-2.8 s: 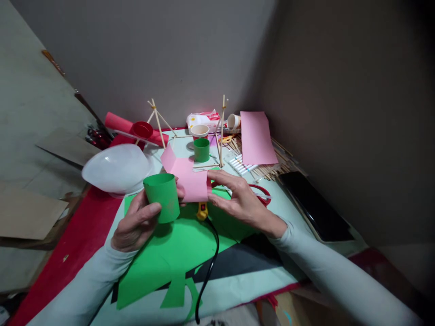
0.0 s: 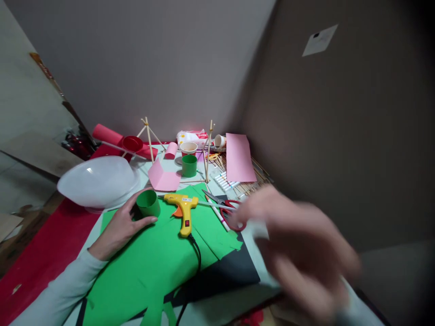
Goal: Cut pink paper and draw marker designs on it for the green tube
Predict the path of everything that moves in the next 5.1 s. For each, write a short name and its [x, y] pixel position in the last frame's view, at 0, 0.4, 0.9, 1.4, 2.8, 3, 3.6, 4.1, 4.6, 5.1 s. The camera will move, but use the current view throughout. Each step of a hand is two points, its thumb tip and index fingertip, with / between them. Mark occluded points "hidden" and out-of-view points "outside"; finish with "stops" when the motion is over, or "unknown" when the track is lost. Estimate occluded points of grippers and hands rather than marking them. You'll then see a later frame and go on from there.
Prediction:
long pink paper sheet: [239, 158] [238, 158] [252, 161] [172, 260] [127, 292] [121, 287] [81, 263] [41, 267] [45, 225] [83, 208]
left hand: [159, 214]/[150, 190] [144, 208]/[140, 182] [118, 188]/[121, 184] [91, 236]/[132, 203] [64, 263]/[65, 256] [42, 266]/[34, 268] outside/[40, 221] [89, 264]/[91, 239] [92, 250]/[92, 223] [63, 220]/[85, 213]
right hand: [242, 221]/[224, 204] [241, 158]/[245, 153] [257, 149]/[254, 148] [182, 234]/[160, 200] [206, 257]/[193, 245] [205, 252]/[195, 248] [168, 261]/[151, 254] outside/[105, 316] outside/[108, 242] [152, 254]/[161, 263]

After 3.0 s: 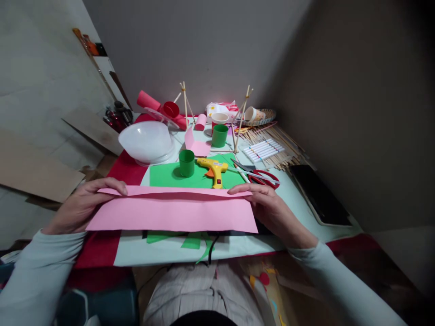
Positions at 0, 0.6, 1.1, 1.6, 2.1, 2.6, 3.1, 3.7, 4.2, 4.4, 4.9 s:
long pink paper sheet: [175, 210] [153, 182] [127, 181] [131, 150] [161, 139] [305, 118] [276, 157] [271, 159] [276, 147] [288, 132] [180, 171]
large green paper sheet: [187, 181] [187, 181] [187, 181] [187, 181] [187, 181] [187, 181] [187, 181] [193, 198] [197, 213] stops
left hand: [120, 190]/[119, 187] [59, 163]/[123, 153] [158, 186]/[153, 174] [164, 172]/[154, 161] [141, 150]/[152, 150] [175, 170]/[166, 163] [167, 241]/[165, 209] [149, 227]/[164, 220] [208, 256]/[226, 245] [200, 250]/[228, 240] [183, 161]/[186, 160]
right hand: [241, 198]/[232, 194] [213, 194]/[200, 188] [188, 250]/[170, 221] [157, 233]/[165, 178] [200, 188]/[206, 197] [293, 165]/[301, 172] [277, 184]/[285, 184] [275, 188]/[284, 190] [278, 180]/[283, 180] [281, 175]/[282, 174] [208, 207]/[215, 216]

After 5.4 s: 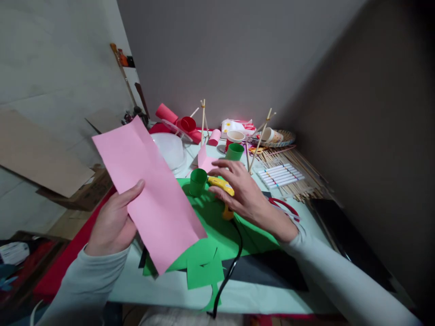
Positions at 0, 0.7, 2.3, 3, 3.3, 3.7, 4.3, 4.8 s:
green paper tube: [198, 182] [204, 209] [208, 209] [212, 220] [214, 222] [213, 219] [214, 225] [212, 215]
long pink paper sheet: [150, 190] [156, 178] [207, 180] [213, 181] [214, 181] [208, 182] [204, 185] [200, 179]
left hand: [151, 181]/[149, 172] [152, 176]/[157, 165] [212, 204]/[213, 184] [217, 219]/[214, 185] [221, 227]/[219, 193] [214, 217]/[213, 187] [217, 219]/[213, 189] [210, 215]/[199, 188]
right hand: [209, 189]/[206, 179] [215, 212]/[217, 214] [237, 196]/[226, 183] [234, 207]/[224, 196] [233, 209]/[227, 210] [231, 210]/[227, 212] [230, 209]/[226, 213] [237, 203]/[233, 206]

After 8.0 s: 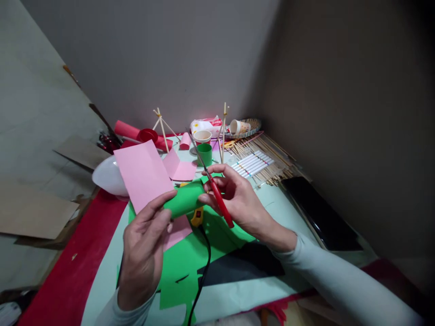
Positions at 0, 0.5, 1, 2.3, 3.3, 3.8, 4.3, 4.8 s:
green paper tube: [185, 198] [155, 198] [159, 202] [198, 213] [158, 208] stops
red-handled scissors: [214, 187] [218, 219] [209, 220] [229, 192] [209, 224] stops
left hand: [171, 207]/[171, 193] [147, 197]/[139, 185] [148, 199]/[144, 185] [196, 217]/[185, 206] [166, 206]/[157, 196] [172, 209]/[156, 198] stops
right hand: [191, 207]/[205, 177] [198, 237]/[203, 207] [199, 235]/[196, 208] [197, 216]/[215, 182] [192, 244]/[195, 217] [191, 246]/[199, 225] stops

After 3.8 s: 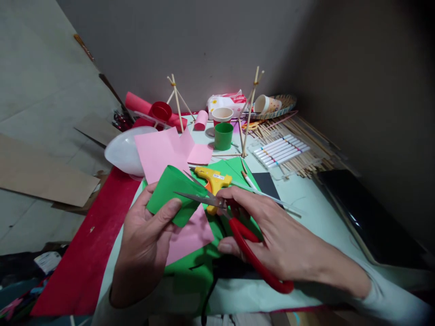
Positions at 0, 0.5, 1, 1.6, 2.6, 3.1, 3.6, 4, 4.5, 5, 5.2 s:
green paper tube: [175, 196] [174, 194] [176, 196] [179, 197] [190, 206] [194, 205] [217, 235] [206, 220] [194, 211] [184, 211] [183, 211]
red-handled scissors: [231, 217] [232, 218] [232, 216] [235, 219] [235, 217] [236, 216] [257, 178] [249, 187] [261, 197] [247, 228] [246, 232]
left hand: [190, 196]/[171, 182] [191, 196]/[173, 183] [190, 195]/[174, 183] [190, 194]/[176, 183] [202, 200]/[189, 190] [205, 200]/[194, 189] [229, 233]/[216, 199] [218, 216]/[199, 189] [192, 205]/[180, 178] [185, 202]/[171, 181] [188, 203]/[171, 183]
right hand: [212, 242]/[220, 217] [211, 242]/[219, 217] [212, 241]/[220, 216] [218, 227]/[219, 221] [217, 224]/[217, 215] [215, 222]/[222, 225] [235, 193]/[241, 177] [222, 222]/[232, 189] [235, 221]/[236, 194] [226, 267]/[235, 232] [228, 274]/[226, 226]

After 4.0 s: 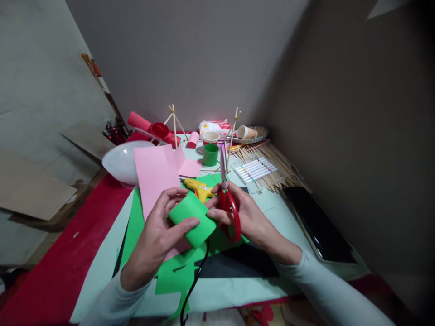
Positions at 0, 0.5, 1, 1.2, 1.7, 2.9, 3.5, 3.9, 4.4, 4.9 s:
green paper tube: [192, 219] [183, 211] [176, 210] [174, 210] [172, 209] [198, 211] [173, 201] stops
red-handled scissors: [226, 194] [233, 200] [222, 224] [222, 229] [220, 227] [236, 200] [218, 223] stops
left hand: [202, 215]/[188, 195] [182, 205]/[174, 185] [177, 202]/[167, 187] [179, 203]/[166, 188] [177, 202]/[162, 187] [205, 221]/[196, 201] [180, 205]/[168, 186] stops
right hand: [204, 220]/[214, 196] [213, 216]/[216, 199] [205, 251]/[214, 229] [206, 260]/[208, 225] [207, 259]/[210, 225] [206, 213]/[220, 193] [198, 250]/[207, 221] [196, 251]/[207, 224] [198, 238]/[209, 226] [198, 239]/[208, 226]

